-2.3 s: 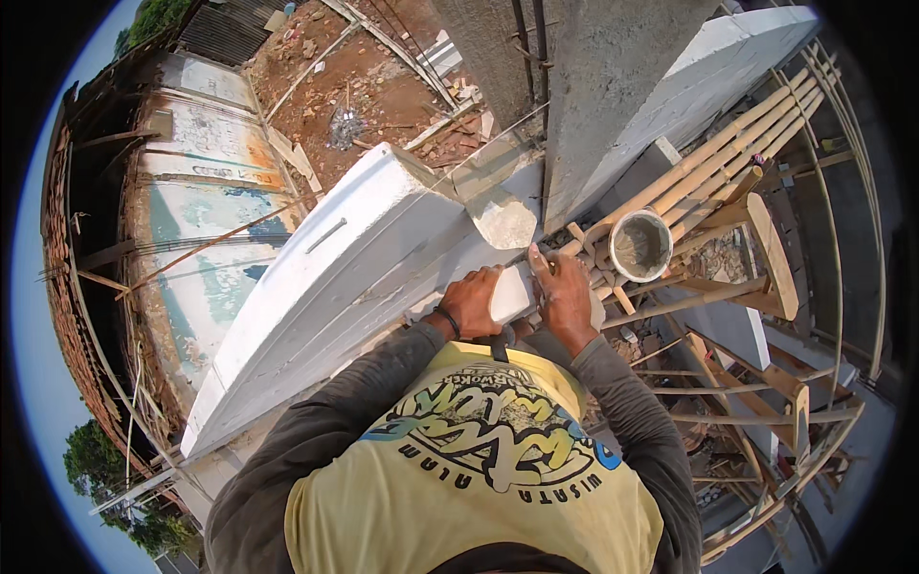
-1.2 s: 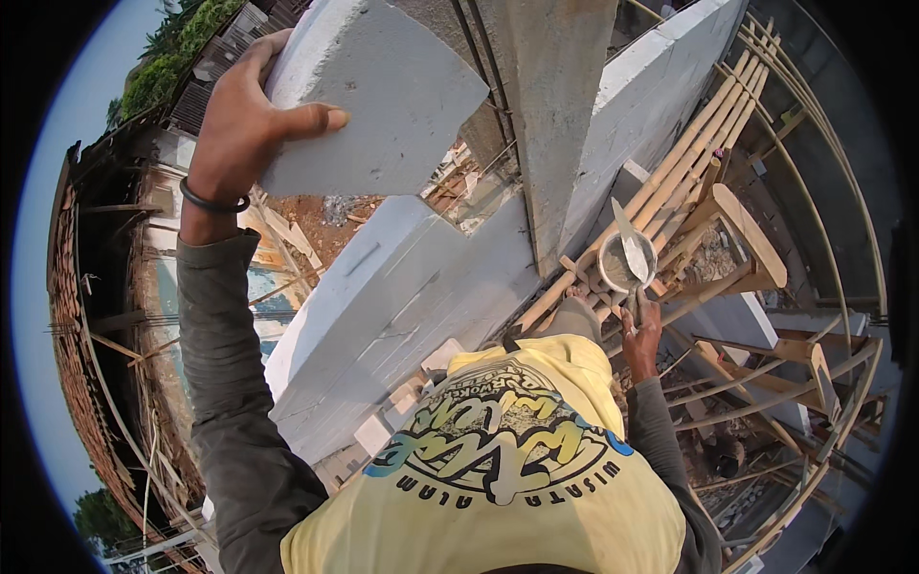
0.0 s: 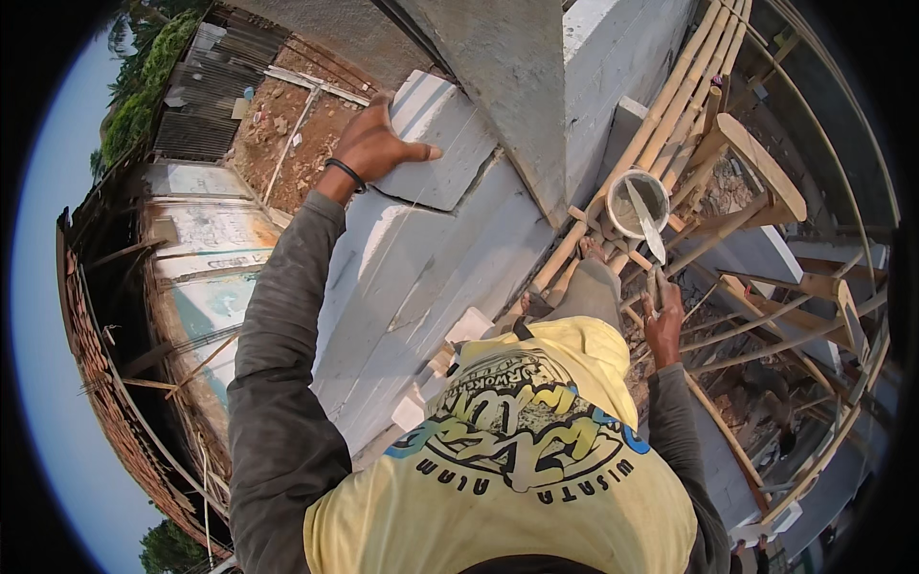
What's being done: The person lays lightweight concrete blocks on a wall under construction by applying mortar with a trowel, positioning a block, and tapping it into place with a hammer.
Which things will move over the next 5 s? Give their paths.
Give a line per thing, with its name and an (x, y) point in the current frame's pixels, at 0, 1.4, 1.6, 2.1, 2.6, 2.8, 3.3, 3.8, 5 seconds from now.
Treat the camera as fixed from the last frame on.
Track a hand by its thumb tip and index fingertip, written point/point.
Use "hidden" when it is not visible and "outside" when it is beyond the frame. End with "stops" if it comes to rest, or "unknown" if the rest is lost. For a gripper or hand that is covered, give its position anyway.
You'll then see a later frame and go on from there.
small cut white concrete block: (438, 143) (447, 144) (436, 142) (436, 146) (436, 149) (437, 144) (457, 114) (454, 126) (456, 112)
wooden-handled trowel: (648, 232) (638, 218) (628, 205) (622, 201) (625, 196) (631, 195) (627, 186) (632, 208) (610, 198)
left hand: (433, 153)/(386, 97) (451, 163)/(406, 103) (421, 146)/(390, 111) (423, 212)/(377, 153) (418, 207)/(379, 154) (426, 193)/(382, 147) (465, 144)/(421, 99) (461, 146)/(411, 96) (469, 141)/(420, 97)
right hand: (648, 292)/(660, 268) (635, 275)/(648, 251) (629, 266)/(641, 241) (621, 254)/(632, 231) (624, 247)/(636, 227) (628, 247)/(640, 229) (630, 240)/(639, 221) (579, 248)/(584, 235) (531, 161)/(551, 152)

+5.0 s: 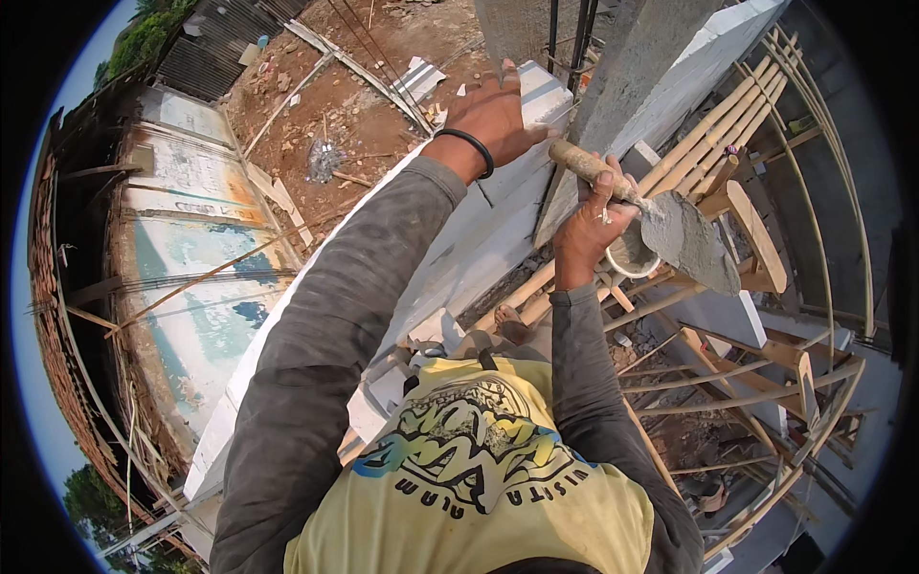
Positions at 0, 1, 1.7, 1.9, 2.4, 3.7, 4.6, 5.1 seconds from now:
small cut white concrete block: (540, 103) (504, 127) stops
wooden-handled trowel: (669, 230) (701, 247) (624, 252) (641, 256) (627, 254) hidden (609, 259) (609, 259)
wooden-handled hammer: hidden hidden hidden hidden hidden (405, 398) (579, 93) (550, 120)
left hand: (550, 135)/(510, 75) (470, 138)/(445, 92) (559, 302)/(556, 281) (515, 321)/(511, 304) (471, 320)/(464, 318) (402, 375)/(407, 372) (470, 189)/(465, 143) (481, 193)/(472, 149)
right hand: (610, 174)/(622, 172) (665, 264)/(662, 262) (617, 257)/(611, 259) (614, 261)/(613, 264) (624, 242)/(619, 238) (538, 299)/(536, 294) (578, 143)/(581, 107) (562, 158)/(583, 146)

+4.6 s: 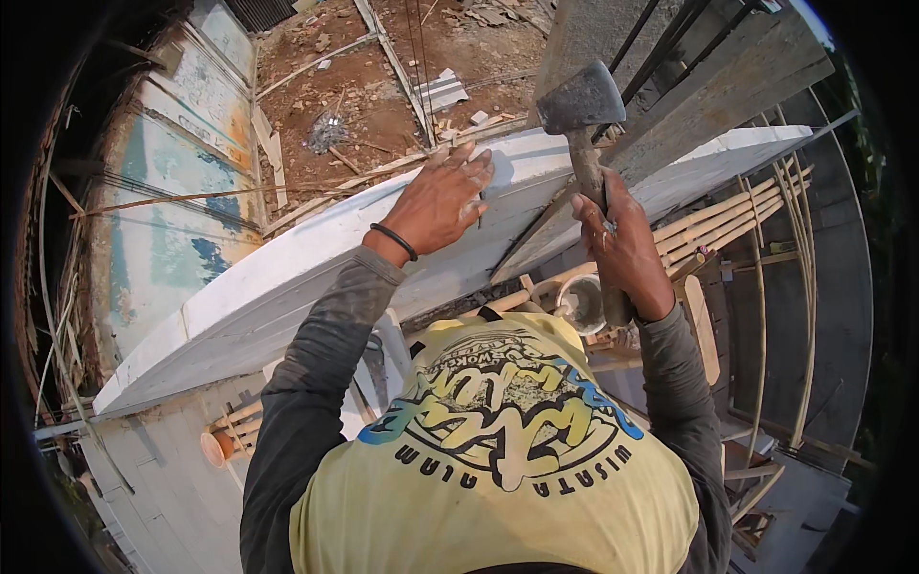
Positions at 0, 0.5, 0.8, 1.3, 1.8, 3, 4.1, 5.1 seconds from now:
wooden-handled hammer: (593, 165) (561, 176) (564, 180) (570, 265) (521, 271) (579, 214) (560, 179) (558, 175)
left hand: (481, 205)/(491, 168) (487, 210)/(493, 175) (482, 210)/(491, 177) (511, 158)/(493, 128) (519, 176)/(493, 178) (501, 165)/(488, 170) (500, 165)/(484, 169) (502, 159)/(487, 161)
right hand: (579, 199)/(589, 175) (559, 207)/(578, 203) (559, 210)/(577, 205) (553, 268)/(554, 270) (532, 248)/(524, 249) (564, 228)/(576, 237) (552, 195)/(571, 207) (550, 193)/(569, 199)

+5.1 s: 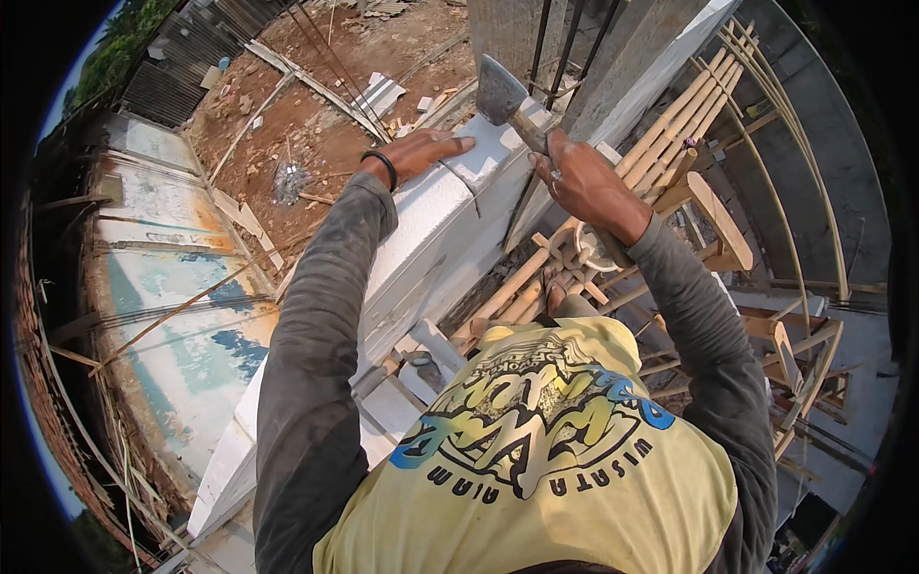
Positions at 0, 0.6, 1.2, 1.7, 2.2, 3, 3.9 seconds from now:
wooden-handled hammer: (534, 138) (530, 140) (538, 133) (534, 153) (531, 149) (571, 157) (426, 390)
left hand: (471, 144)/(457, 149) (471, 145)/(454, 150) (486, 141)/(468, 129) (491, 143)/(473, 129) (488, 142)/(471, 128) (458, 132)/(439, 123) (431, 381)/(435, 361)
right hand: (534, 159)/(555, 157) (537, 165)/(554, 159) (558, 142)/(578, 149) (559, 158)/(581, 161) (554, 156)/(578, 159) (570, 183)/(577, 169) (462, 383)/(448, 371)

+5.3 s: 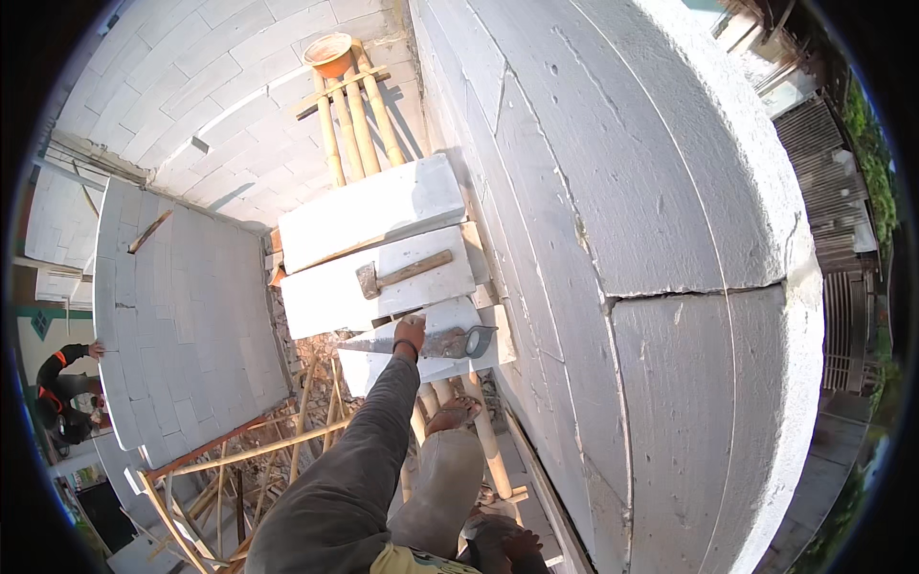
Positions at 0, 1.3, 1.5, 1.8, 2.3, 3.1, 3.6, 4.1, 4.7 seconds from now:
left hand: (420, 322)/(418, 322) (388, 416)/(387, 409) (381, 414)/(378, 403) (397, 439)/(398, 433) (383, 435)/(389, 426) (409, 440)/(404, 433) (458, 436)/(447, 424) (448, 428)/(437, 403) (420, 436)/(417, 420)
right hand: (506, 539)/(516, 537) (451, 513)/(454, 505) (439, 514)/(437, 508) (445, 496)/(445, 490) (452, 499)/(453, 494) (451, 511)/(452, 507) (461, 505)/(463, 501) (458, 502)/(459, 498) (459, 509)/(460, 506)

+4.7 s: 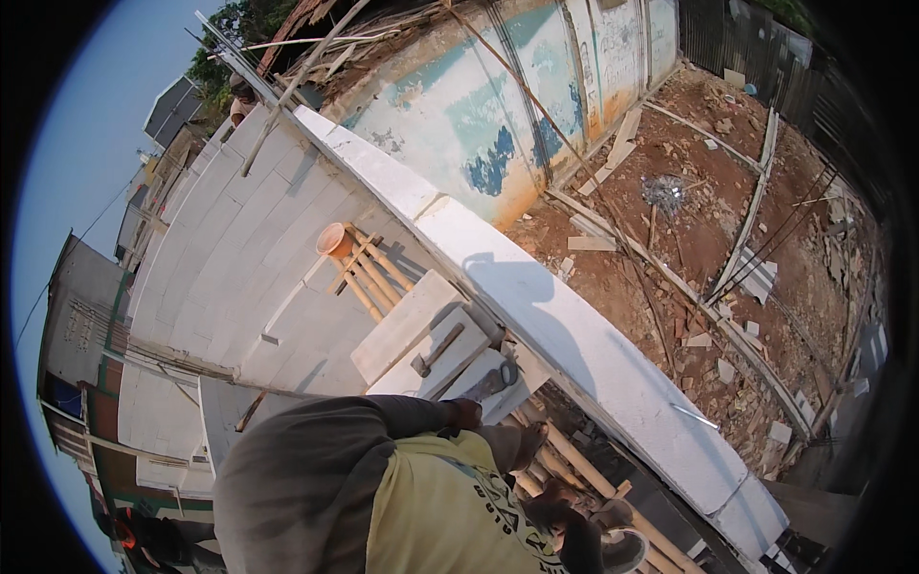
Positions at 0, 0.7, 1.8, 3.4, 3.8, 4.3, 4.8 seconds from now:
wooden-handled trowel: hidden (609, 541) (609, 541) outside outside outside outside
mortar bucket: (622, 551) (622, 551) (622, 551) (582, 502) (586, 505) (581, 513) (602, 513)
left hand: (474, 431)/(471, 424) (547, 433)/(546, 415) (510, 413)/(527, 386) (588, 534)/(605, 532) (595, 531)/(613, 529) (594, 545)/(622, 545) (607, 530)/(616, 527)
right hand: (543, 498)/(546, 498) (561, 501)/(561, 503) (586, 537)/(584, 535) outside outside outside outside

